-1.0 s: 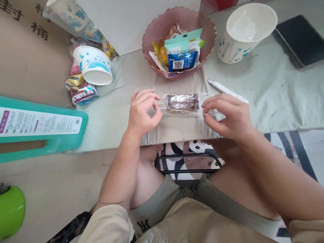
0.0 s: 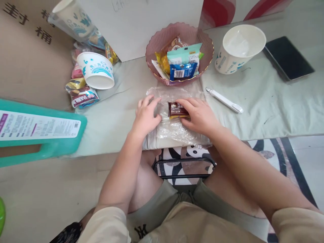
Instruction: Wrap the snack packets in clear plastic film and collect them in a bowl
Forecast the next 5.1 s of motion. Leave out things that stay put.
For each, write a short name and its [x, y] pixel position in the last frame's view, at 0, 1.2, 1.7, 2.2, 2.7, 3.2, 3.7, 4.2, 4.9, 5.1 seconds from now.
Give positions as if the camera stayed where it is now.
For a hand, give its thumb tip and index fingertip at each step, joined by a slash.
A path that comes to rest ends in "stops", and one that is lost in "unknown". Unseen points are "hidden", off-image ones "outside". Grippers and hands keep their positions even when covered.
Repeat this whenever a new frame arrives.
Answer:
dark brown snack packet: [180, 109] [195, 35] [198, 37] stops
clear plastic film sheet: [175, 120] [185, 118] [181, 120] [176, 121] [179, 118] [178, 119] [177, 118] [177, 118] [176, 118] [181, 114]
left hand: [156, 115]/[161, 99] [163, 119]/[168, 101] [164, 120]/[170, 101] [149, 109]/[152, 105] [162, 107]/[164, 91] [158, 95]/[152, 85] [159, 91]/[157, 93] [154, 91]/[153, 88] [142, 91]/[142, 90] [180, 135]/[183, 130]
right hand: [183, 117]/[174, 102] [190, 32]/[200, 33] [185, 120]/[181, 114] [188, 126]/[184, 110] [190, 127]/[187, 115] [193, 123]/[191, 112] stops

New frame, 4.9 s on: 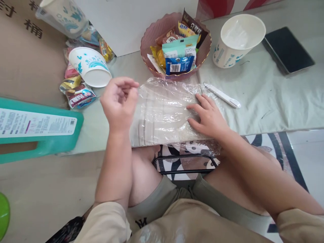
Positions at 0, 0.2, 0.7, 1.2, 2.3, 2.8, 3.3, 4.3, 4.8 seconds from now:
clear plastic film sheet: [172, 113] [177, 110] [176, 112] [179, 111] [176, 110] [177, 113] [176, 114] [173, 126] [182, 111]
left hand: [136, 86]/[136, 84] [177, 131]/[179, 126] [163, 118]/[164, 104] [164, 132]/[168, 114] [145, 100]/[145, 105] [145, 100]/[143, 101] [163, 107]/[162, 107] [164, 112]/[169, 107] [181, 121]/[185, 127]
right hand: [189, 119]/[187, 109] [190, 117]/[187, 108] [206, 148]/[190, 135] [211, 121]/[213, 124] [213, 109]/[213, 96] [212, 114]/[210, 104] [202, 120]/[199, 121] [185, 148]/[183, 149] [200, 132]/[201, 114]

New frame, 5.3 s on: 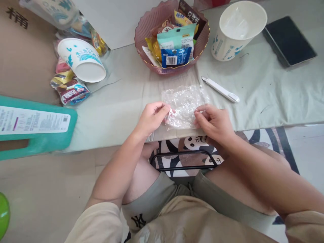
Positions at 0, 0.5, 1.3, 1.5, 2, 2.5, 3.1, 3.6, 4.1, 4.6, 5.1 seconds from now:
clear plastic film sheet: [183, 107] [186, 107] [185, 106] [185, 106] [183, 108] [182, 104] [182, 104] [185, 109] [184, 108] [190, 127] [185, 96]
left hand: [172, 106]/[171, 115] [175, 114]/[175, 108] [172, 108]/[171, 94] [169, 107]/[165, 93] [169, 112]/[179, 98] [175, 125]/[180, 125] [170, 115]/[177, 114] [168, 108]/[169, 104] [161, 111]/[174, 103] [174, 121]/[186, 105] [184, 99]/[185, 101]
right hand: [195, 114]/[194, 115] [201, 110]/[206, 90] [202, 107]/[196, 104] [201, 106]/[199, 99] [193, 119]/[184, 105] [192, 127]/[188, 114] [193, 121]/[192, 113] [200, 107]/[199, 96] [198, 103]/[195, 88] [196, 131]/[187, 119] [195, 111]/[196, 97]

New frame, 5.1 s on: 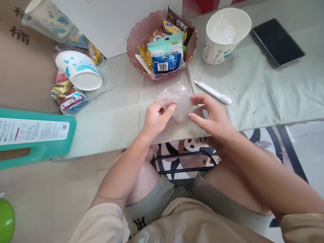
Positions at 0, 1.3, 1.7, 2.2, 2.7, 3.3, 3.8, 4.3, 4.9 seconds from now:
clear plastic film sheet: [177, 101] [185, 107] [213, 51] hidden hidden hidden hidden hidden hidden
blue, white and maroon snack packet: [73, 102] [73, 102] [73, 102] [73, 102] [73, 102] [69, 103] [71, 103] [106, 108] [156, 107]
clear plastic film sheet: [73, 102] [73, 102] [73, 102] [73, 102] [73, 102] [69, 103] [71, 103] [107, 107] [156, 107]
left hand: [176, 105]/[178, 106] [188, 108]/[179, 102] [201, 65]/[203, 60] [222, 42]/[226, 45] [161, 95]/[154, 109] [98, 111]/[79, 98] [102, 106]/[93, 100] [113, 115]/[99, 108] [160, 116]/[150, 96]
right hand: [187, 115]/[188, 101] [189, 109]/[186, 90] [211, 84]/[211, 80] [217, 76]/[217, 74] [192, 96]/[193, 94] [150, 116]/[147, 119] [154, 120]/[152, 123] [154, 116]/[151, 116] [166, 106]/[167, 100]

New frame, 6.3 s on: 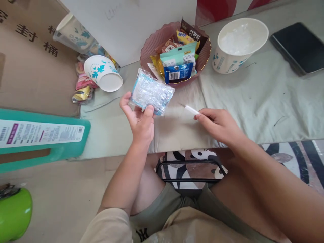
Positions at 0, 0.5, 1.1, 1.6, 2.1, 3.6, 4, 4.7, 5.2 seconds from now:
blue, white and maroon snack packet: [152, 93] [176, 116] [179, 116] [184, 118] [182, 119] [180, 121] [187, 123] [180, 125] [179, 123]
clear plastic film sheet: [152, 93] [176, 117] [180, 117] [173, 117] [168, 116] [169, 134] [178, 144] [167, 143] [164, 124]
white utility knife: [198, 115] [217, 101] [226, 95] stops
left hand: [151, 107]/[131, 91] [181, 126]/[171, 112] [172, 116]/[174, 120] [154, 103]/[152, 113] [164, 109]/[161, 112] [152, 134]/[149, 138] [160, 144]/[150, 154] [150, 110]/[151, 113] [136, 91]/[132, 98]
right hand: [195, 115]/[198, 125] [214, 104]/[213, 101] [199, 110]/[195, 106] [188, 121]/[183, 107] [195, 115]/[189, 118] [208, 131]/[206, 135] [198, 140]/[202, 147] [190, 128]/[183, 116] [181, 131]/[174, 117]

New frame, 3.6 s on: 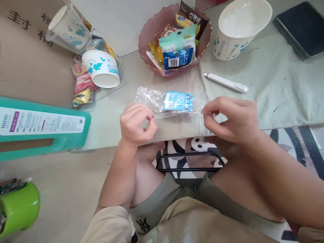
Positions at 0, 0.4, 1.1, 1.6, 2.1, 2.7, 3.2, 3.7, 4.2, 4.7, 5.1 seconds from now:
blue, white and maroon snack packet: [178, 103] [185, 108] [180, 110] [179, 111] [179, 111] [191, 101] [166, 73] [142, 47] [145, 48] stops
clear plastic film sheet: [167, 105] [176, 120] [171, 119] [168, 109] [170, 107] [169, 110] [173, 111] [175, 111] [173, 110] [178, 110] [175, 105]
left hand: [152, 121]/[148, 124] [159, 132]/[150, 141] [150, 99]/[150, 101] [134, 79]/[131, 87] [158, 108]/[156, 111] [149, 104]/[158, 101] [146, 101]/[146, 102] [148, 103]/[147, 105] [149, 103]/[148, 106] [152, 102]/[153, 98] [145, 89]/[137, 94]
right hand: [207, 115]/[204, 119] [197, 127]/[200, 134] [189, 116]/[182, 103] [180, 120]/[174, 106] [181, 120]/[172, 105] [184, 108]/[179, 88] unknown

